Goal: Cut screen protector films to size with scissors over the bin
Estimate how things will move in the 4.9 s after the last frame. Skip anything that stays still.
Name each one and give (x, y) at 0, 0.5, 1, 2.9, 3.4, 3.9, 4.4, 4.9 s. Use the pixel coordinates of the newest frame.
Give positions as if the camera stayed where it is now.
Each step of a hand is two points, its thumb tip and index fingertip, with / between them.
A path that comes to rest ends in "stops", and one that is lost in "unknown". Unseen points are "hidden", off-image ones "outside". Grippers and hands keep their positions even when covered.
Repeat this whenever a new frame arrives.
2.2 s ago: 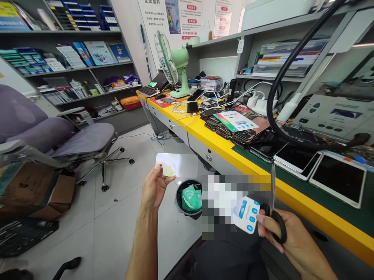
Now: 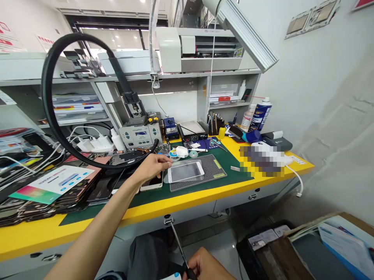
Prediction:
black-handled scissors: (182, 255) (186, 257) (150, 267) (160, 247) (224, 168) (221, 165) stops
white and blue film packet: (172, 277) outside outside hidden hidden hidden hidden hidden
left hand: (173, 164)/(173, 165) (148, 196)/(150, 199) outside (150, 279)/(148, 224) (177, 183)/(178, 164) (177, 176)/(178, 156) (170, 159)/(167, 153) (173, 167)/(172, 168)
right hand: outside outside outside (168, 248)/(167, 240) (229, 171)/(234, 174) (210, 158)/(210, 152) (197, 157)/(197, 159) (196, 161)/(197, 162)

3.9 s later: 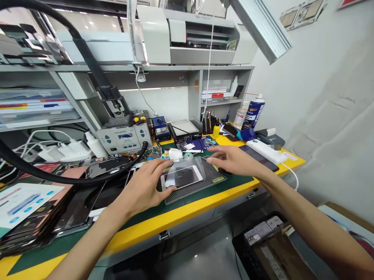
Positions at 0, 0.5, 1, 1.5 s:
left hand: (173, 186)/(172, 162) (163, 167)/(158, 159) (167, 175)/(165, 176) (164, 178)/(162, 178)
right hand: (209, 162)/(207, 155) (195, 163)/(194, 164) (193, 167)/(194, 167) (192, 167)/(193, 167)

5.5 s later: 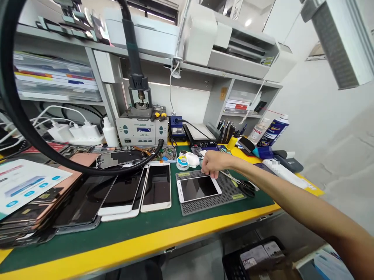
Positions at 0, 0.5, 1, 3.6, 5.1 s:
white smartphone: (199, 187) (199, 187) (199, 187) (199, 187) (94, 206)
right hand: (203, 173)/(207, 175) (200, 176)/(203, 174) outside (229, 195)/(222, 172) (86, 216)/(78, 224)

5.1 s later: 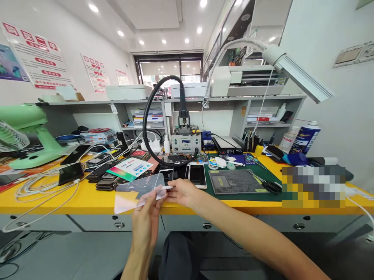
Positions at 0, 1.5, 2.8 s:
clear screen protector film: (139, 193) (228, 187) (229, 183)
white smartphone with gold rim: (198, 176) (228, 186) (227, 186)
left hand: (155, 191)/(156, 192) (243, 188)/(244, 196) (219, 200)/(225, 193)
right hand: (166, 181)/(163, 184) (250, 180)/(242, 180) (240, 177)/(240, 177)

